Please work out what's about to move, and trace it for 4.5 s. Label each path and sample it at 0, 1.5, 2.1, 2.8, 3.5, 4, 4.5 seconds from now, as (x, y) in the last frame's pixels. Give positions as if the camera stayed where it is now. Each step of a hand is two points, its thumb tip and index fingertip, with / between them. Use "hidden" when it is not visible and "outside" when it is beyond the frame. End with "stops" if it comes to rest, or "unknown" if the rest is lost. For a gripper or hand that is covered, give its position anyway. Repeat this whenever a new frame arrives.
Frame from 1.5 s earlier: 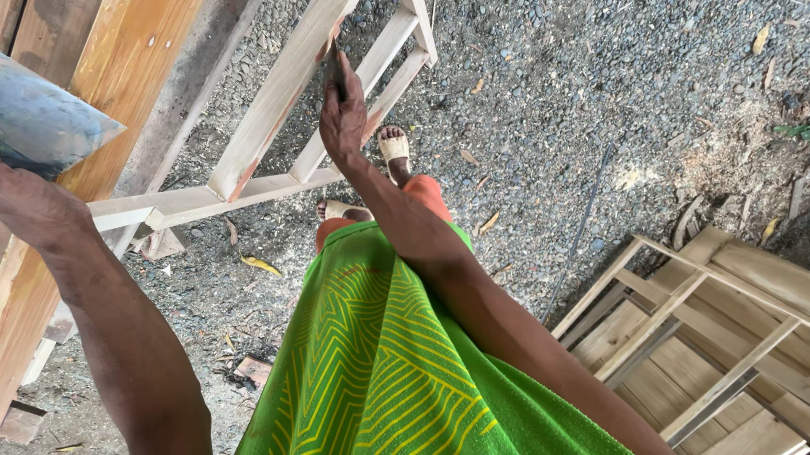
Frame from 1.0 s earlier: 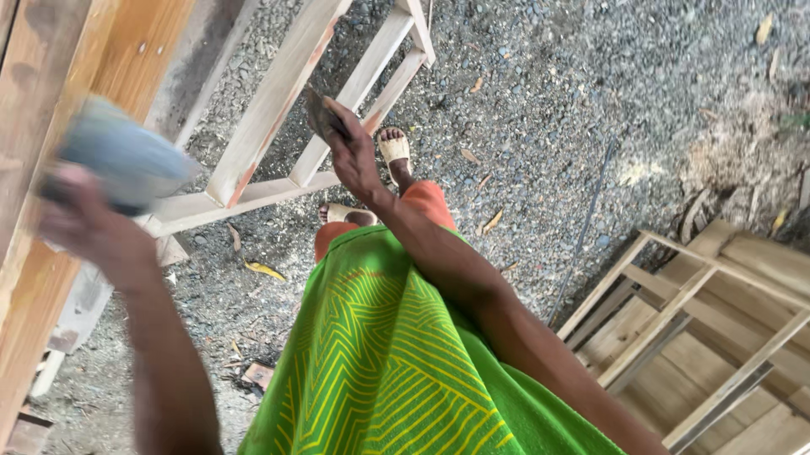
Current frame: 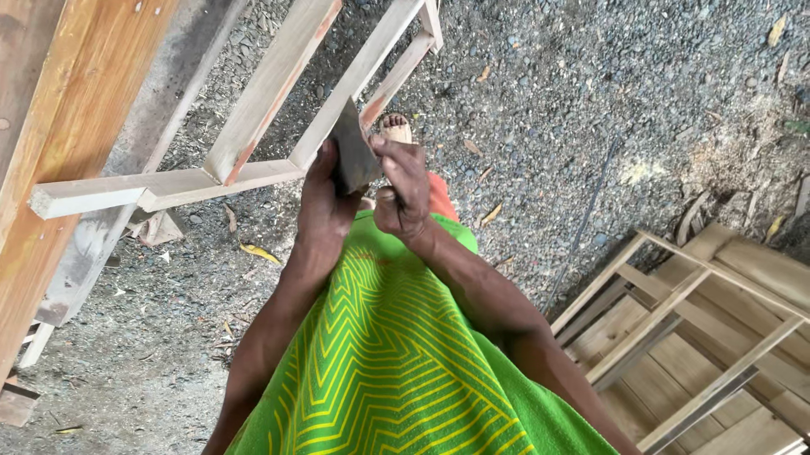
metal putty scraper with black grip: (351, 149) (349, 163) (332, 169) (301, 177) (271, 168) (304, 176) (217, 77)
dark metal putty scraper with black grip: hidden (439, 140) (375, 172) (388, 255) (394, 217) (375, 158) (349, 42)
left hand: (321, 146)/(344, 134) (308, 159)/(329, 141) (289, 155)/(311, 144) (265, 150)/(293, 139) (231, 201)/(260, 162) (302, 176)/(303, 178) (185, 52)/(189, 30)
right hand: (390, 182)/(391, 158) (439, 177)/(464, 156) (377, 219)/(378, 172) (396, 252)/(409, 235) (400, 221)/(405, 192) (381, 161)/(390, 140) (348, 49)/(342, 22)

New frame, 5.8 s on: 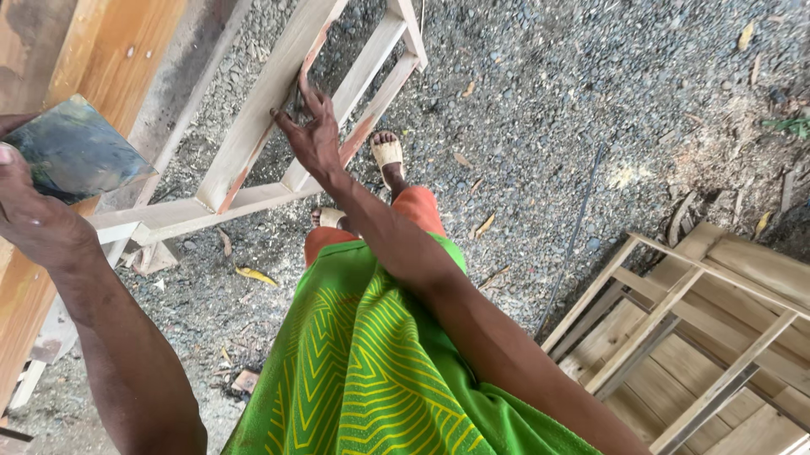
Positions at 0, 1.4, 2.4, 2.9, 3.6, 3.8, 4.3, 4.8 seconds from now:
metal putty scraper with black grip: (76, 152) (142, 215) (200, 230) (272, 302) (215, 424) outside outside (168, 405)
dark metal putty scraper with black grip: (294, 104) (417, 136) (250, 254) (295, 236) (265, 409) (220, 397) (192, 437) (235, 384)
left hand: (8, 171)/(50, 147) (74, 232)/(89, 201) (166, 239)/(178, 219) (230, 287)/(250, 273) (179, 418)/(195, 395) (166, 454)/(193, 439) (143, 450)/(167, 440) (145, 406)/(159, 390)
right hand: (274, 115)/(300, 74) (428, 136)/(431, 118) (276, 280)/(237, 275) (300, 218)/(297, 218) (238, 399)/(254, 378) (197, 384)/(206, 388) (168, 445)/(192, 412) (210, 373)/(226, 370)

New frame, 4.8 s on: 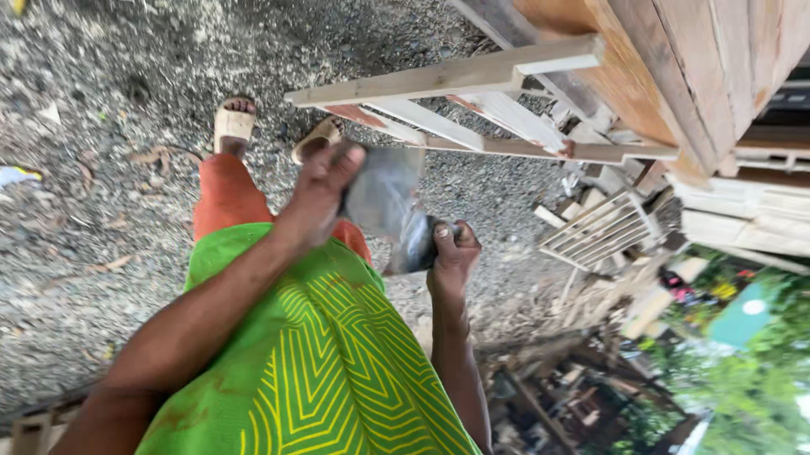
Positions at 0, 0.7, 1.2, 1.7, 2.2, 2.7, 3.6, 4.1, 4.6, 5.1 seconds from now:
metal putty scraper with black grip: (381, 190) (343, 134) (355, 157) (383, 182) (371, 213) (397, 244) (428, 284) (431, 273) (482, 236) outside
dark metal putty scraper with black grip: (418, 244) (400, 199) (404, 177) (419, 199) (482, 192) (508, 262) (486, 299) (483, 291) (575, 267) (632, 151)
left hand: (354, 154)/(371, 162) (308, 135)/(331, 118) (344, 150)/(358, 138) (376, 178)/(388, 158) (354, 200)/(364, 184) (388, 241)/(396, 222) (436, 294)/(432, 264) (441, 297)/(427, 263) (490, 274)/(492, 211) (554, 77)/outside
right hand: (440, 223)/(446, 236) (412, 199)/(421, 196) (412, 184)/(422, 175) (431, 194)/(441, 183) (490, 199)/(506, 183) (518, 278)/(529, 266) (487, 304)/(492, 290) (484, 297)/(489, 284) (590, 282)/(593, 264) (642, 164)/(635, 154)

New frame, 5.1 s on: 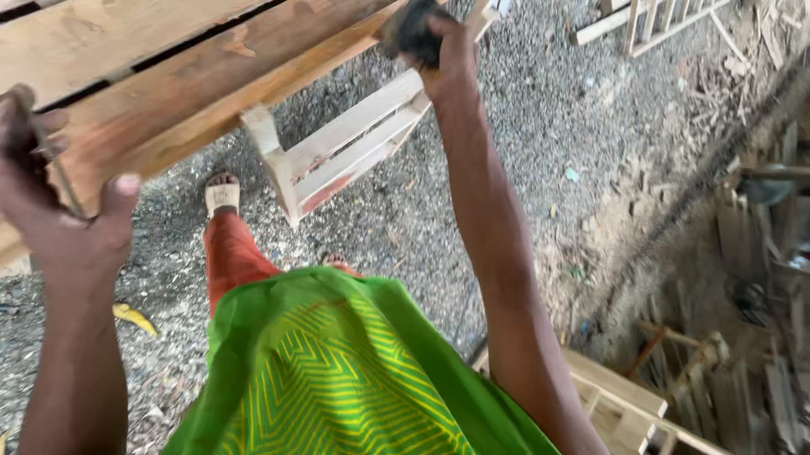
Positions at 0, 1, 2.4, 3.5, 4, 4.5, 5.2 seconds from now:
metal putty scraper with black grip: (51, 158) (251, 169) (264, 174) (271, 177) stops
dark metal putty scraper with black grip: (415, 30) (451, 43) (457, 38) hidden hidden (481, 62) (470, 51)
left hand: (143, 190)/(41, 137) (287, 198)/(250, 131) (300, 205)/(263, 137) (306, 210)/(268, 137) (313, 208)/(273, 138) stops
right hand: (431, 33)/(425, 25) (473, 27)/(469, 32) (483, 3)/(483, 20) unknown

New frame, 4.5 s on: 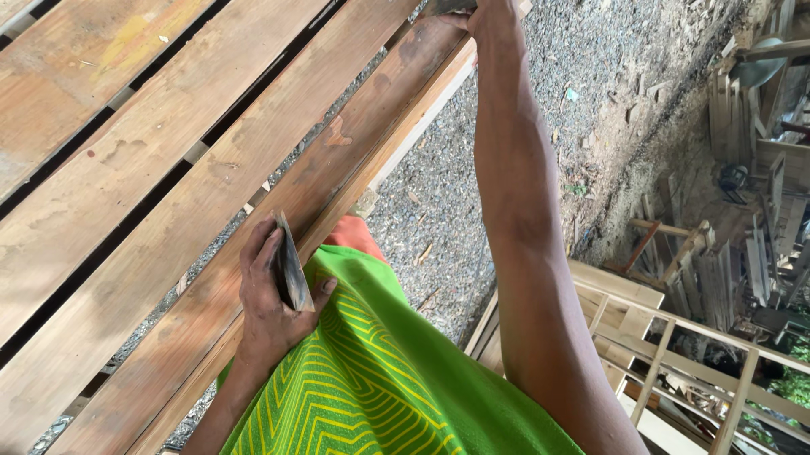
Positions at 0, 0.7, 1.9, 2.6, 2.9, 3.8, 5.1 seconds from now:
metal putty scraper with black grip: (292, 264) (288, 266) (289, 270) (273, 257) (301, 275) (494, 281) (484, 275)
dark metal putty scraper with black grip: (449, 6) (435, 0) (434, 7) hidden hidden (496, 313) (478, 306)
left hand: (334, 278)/(276, 231) (331, 279)/(273, 231) (330, 281)/(272, 234) (314, 267)/(261, 219) (344, 283)/(303, 229) (492, 320)/(504, 251) (494, 304)/(464, 243)

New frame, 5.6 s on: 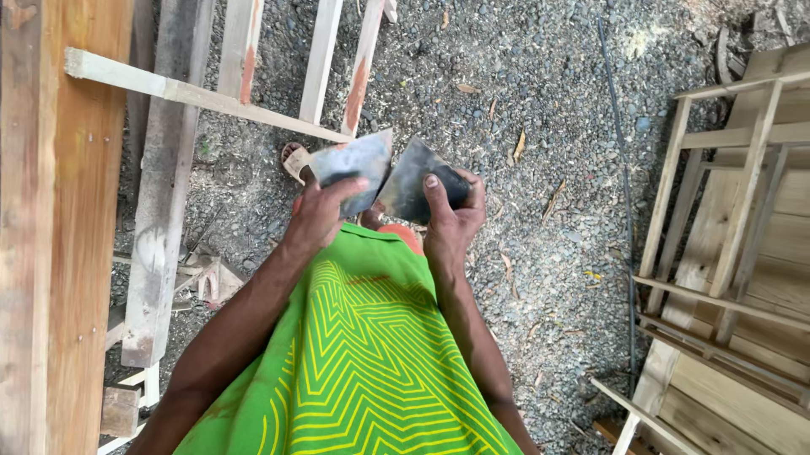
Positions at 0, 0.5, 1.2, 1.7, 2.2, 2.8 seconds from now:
metal putty scraper with black grip: (353, 169) (349, 177) (328, 135) (354, 148) (351, 128) (333, 129)
dark metal putty scraper with black grip: (421, 185) (382, 175) (415, 104) (398, 141) (428, 124) (450, 122)
left hand: (365, 185)/(367, 165) (364, 205)/(374, 180) (341, 148)/(348, 120) (393, 205)/(347, 94) (389, 189)/(365, 67) (352, 190)/(340, 57)
right hand: (431, 182)/(445, 177) (387, 161)/(402, 154) (417, 105)/(433, 109) (395, 191)/(425, 124) (432, 170)/(452, 107) (472, 146)/(469, 146)

